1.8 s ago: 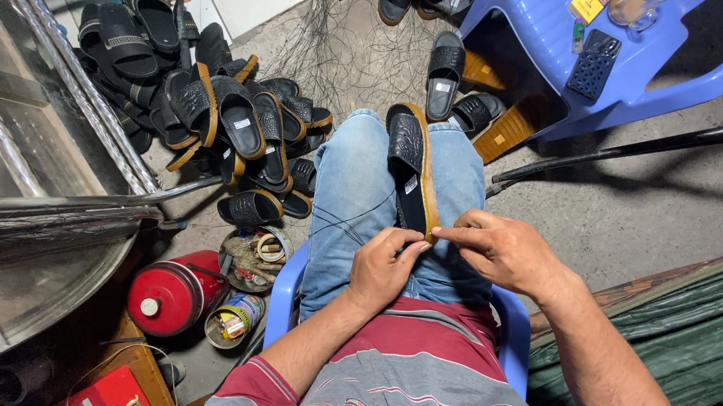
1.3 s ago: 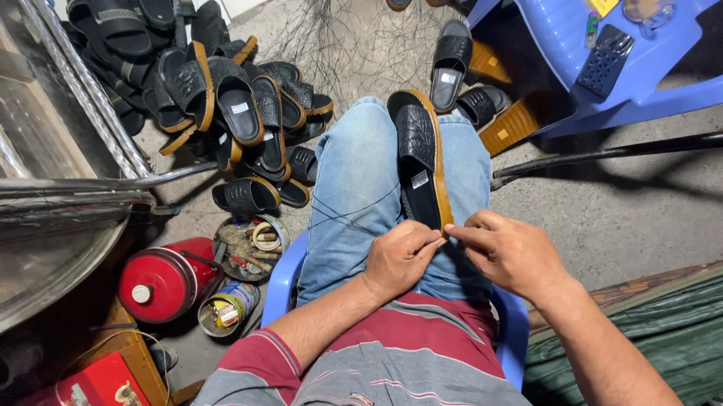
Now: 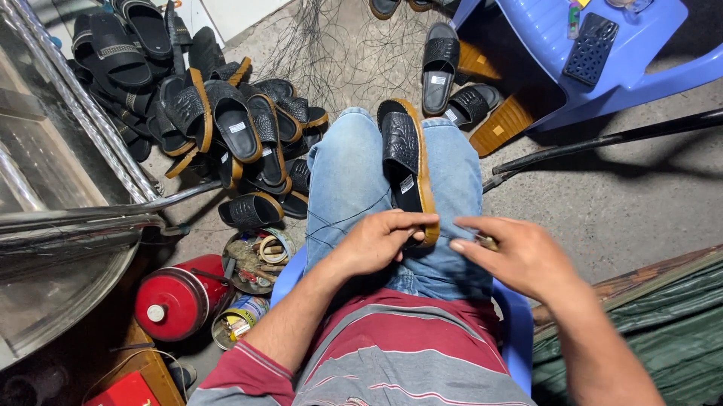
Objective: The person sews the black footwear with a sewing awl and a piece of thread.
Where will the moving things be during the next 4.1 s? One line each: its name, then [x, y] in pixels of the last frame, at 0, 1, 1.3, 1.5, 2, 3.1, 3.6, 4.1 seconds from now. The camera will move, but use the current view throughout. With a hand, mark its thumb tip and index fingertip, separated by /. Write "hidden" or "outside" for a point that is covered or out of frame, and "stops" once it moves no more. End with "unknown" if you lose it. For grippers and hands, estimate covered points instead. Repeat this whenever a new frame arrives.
sewing awl: [481, 239] [451, 226] [457, 225] [461, 225] [471, 224] [441, 230] [441, 232] [431, 242]
left hand: [410, 230]/[435, 218] [398, 223]/[402, 206] [397, 245]/[404, 237] [390, 249]/[401, 242] [412, 250]/[418, 221] [414, 244]/[414, 212] [430, 241]/[432, 238] [410, 256]/[405, 255]
right hand: [469, 250]/[459, 223] [426, 225]/[420, 219] [699, 160]/[687, 147] [479, 228]/[473, 192] [449, 225]/[440, 218] [454, 237]/[434, 230] [454, 244]/[443, 241] [440, 259]/[429, 247]

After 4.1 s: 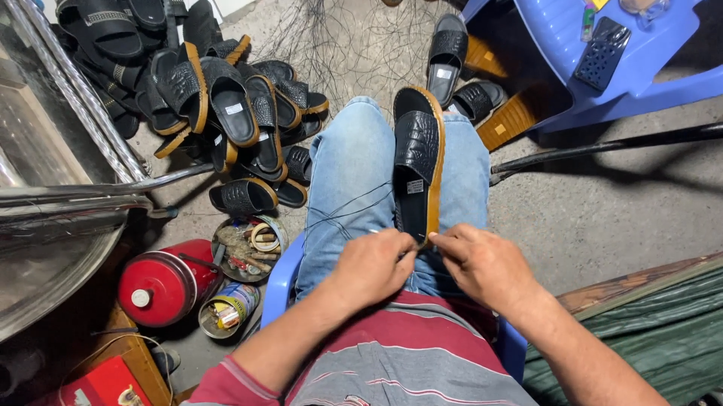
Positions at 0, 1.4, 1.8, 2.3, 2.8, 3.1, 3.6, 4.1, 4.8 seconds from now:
sewing awl: [436, 241] [473, 239] [470, 236] [456, 241] [463, 239] [467, 238] [473, 236] [467, 229] [442, 232]
left hand: [416, 254]/[410, 253] [416, 232]/[445, 219] [422, 245]/[439, 215] [406, 260]/[405, 202] [401, 237]/[410, 231] [402, 249]/[408, 244] [414, 232]/[427, 223] [293, 180]/[296, 168] [422, 242]/[423, 238]
right hand: [444, 258]/[434, 246] [480, 263]/[461, 235] [450, 237]/[444, 239] [436, 242]/[421, 233] [671, 178]/[679, 197] [446, 237]/[440, 228] [449, 235]/[444, 234] [476, 236]/[458, 224] [457, 246]/[436, 237]

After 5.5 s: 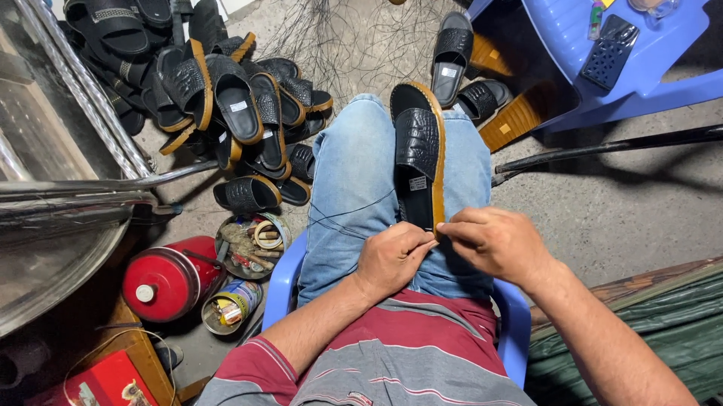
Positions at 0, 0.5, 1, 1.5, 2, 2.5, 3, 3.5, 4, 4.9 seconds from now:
black slide sandal with tan sole: [419, 160] [424, 165] [419, 167] [420, 167] [421, 169] [421, 169] [426, 169] [427, 172] [423, 173] [425, 166]
sewing awl: [445, 231] [446, 241] [472, 242] [480, 242] [473, 226] [475, 231] [476, 235] [485, 224] [446, 237] [441, 236]
piece of black thread: [350, 211] [354, 204] [353, 205] [356, 204] [356, 206] [360, 203] [360, 203] [374, 201] [353, 208] [347, 208]
left hand: [432, 241]/[435, 240] [434, 253]/[442, 250] [423, 234]/[444, 221] [419, 253]/[433, 218] [409, 233]/[417, 219] [406, 255]/[412, 249] [415, 247]/[425, 231] [339, 202]/[348, 193] [414, 251]/[419, 228] [417, 251]/[416, 249]
right hand: [450, 242]/[443, 232] [444, 250]/[434, 243] [489, 267]/[460, 241] [462, 239]/[455, 245] [446, 228]/[441, 221] [452, 236]/[452, 231] [455, 235]/[445, 231] [487, 234]/[467, 217] [460, 250]/[439, 237] [450, 247]/[438, 236]

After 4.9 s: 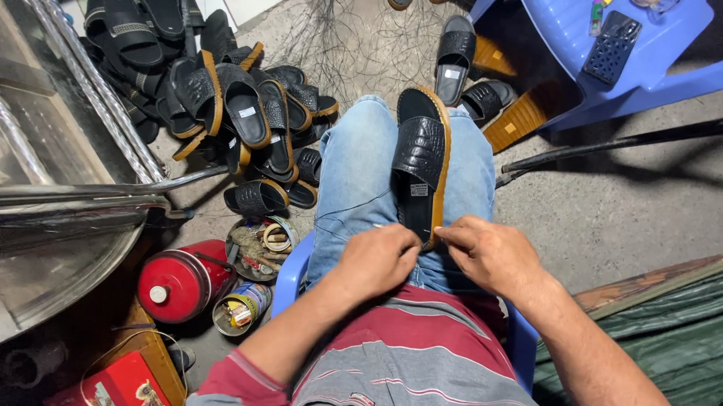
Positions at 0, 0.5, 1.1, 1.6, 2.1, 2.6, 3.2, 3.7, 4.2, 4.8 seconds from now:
sewing awl: [442, 235] [444, 236] [486, 233] [435, 242] [575, 206] [475, 234] [490, 210] [450, 234] [446, 233] [444, 231]
piece of black thread: [348, 209] [353, 205] [356, 205] [356, 206] [364, 202] [360, 206] [371, 204] [378, 201] [356, 203] [351, 204]
left hand: [417, 250]/[417, 248] [421, 236]/[427, 215] [428, 245]/[442, 214] [412, 241]/[408, 205] [413, 246]/[415, 234] [422, 257]/[423, 220] [335, 205]/[354, 194] [370, 208]/[366, 176] [431, 243]/[427, 239] [432, 241]/[434, 236]
right hand: [450, 246]/[438, 235] [449, 244]/[438, 234] [461, 234]/[456, 228] [421, 246]/[415, 234] [556, 199]/[548, 171] [455, 236]/[445, 231] [500, 218]/[478, 207] [462, 242]/[443, 233] [460, 245]/[442, 235] [451, 243]/[441, 233]

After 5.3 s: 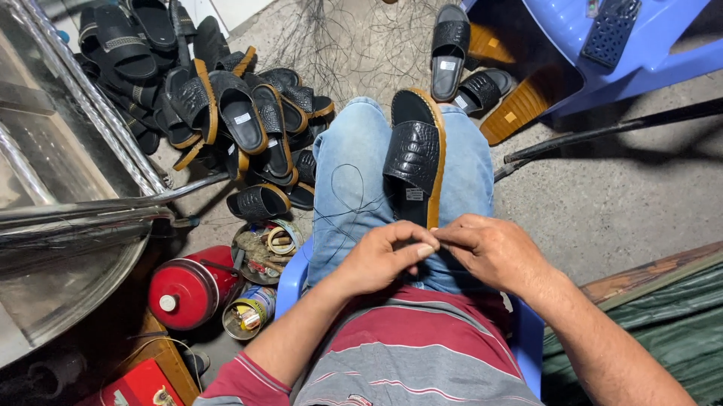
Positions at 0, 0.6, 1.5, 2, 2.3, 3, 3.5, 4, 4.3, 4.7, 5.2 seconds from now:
sewing awl: [443, 239] [476, 242] hidden hidden [471, 233] [461, 228] [445, 232] [443, 230] [436, 234] [439, 235] [473, 231]
left hand: [430, 250]/[437, 244] [407, 230]/[434, 215] [406, 225]/[412, 209] [409, 249]/[418, 245] [421, 263]/[428, 224] [267, 196]/[272, 182] [424, 245]/[427, 239] [433, 241]/[434, 238] [405, 256]/[405, 255] [414, 236]/[417, 217] [413, 231]/[438, 213]
right hand: [443, 243]/[433, 239] [464, 253]/[449, 227] [499, 190]/[495, 197] [453, 229]/[447, 223] [449, 231]/[443, 226] [470, 236]/[452, 223] [461, 246]/[441, 235] [449, 241]/[439, 229] [446, 249]/[435, 240] [448, 244]/[440, 238] [497, 253]/[468, 226]

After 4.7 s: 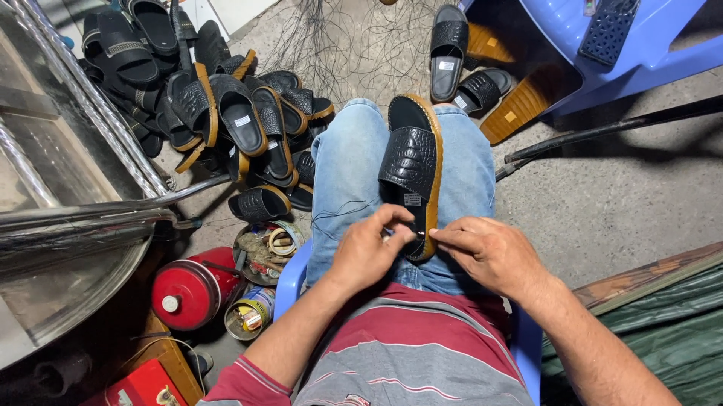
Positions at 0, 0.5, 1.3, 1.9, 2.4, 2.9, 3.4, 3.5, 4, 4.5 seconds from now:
sewing awl: [434, 236] [468, 231] [430, 250] [449, 241] [466, 232] [449, 231] [439, 235] stops
left hand: [409, 238]/[412, 218] [408, 232]/[433, 214] [403, 255]/[401, 213] [399, 249]/[406, 239] [400, 250]/[416, 231] [258, 186]/[269, 180] [419, 247]/[422, 242] [423, 245]/[425, 241] [400, 265]/[393, 263] [412, 246]/[435, 215]
right hand: [443, 245]/[435, 239] [492, 253]/[463, 227] [424, 253]/[411, 240] [462, 226]/[457, 199] [442, 232]/[437, 231] [458, 240]/[441, 229] [456, 249]/[434, 238] [448, 247]/[434, 239] [445, 253]/[433, 241] [445, 254]/[430, 238]

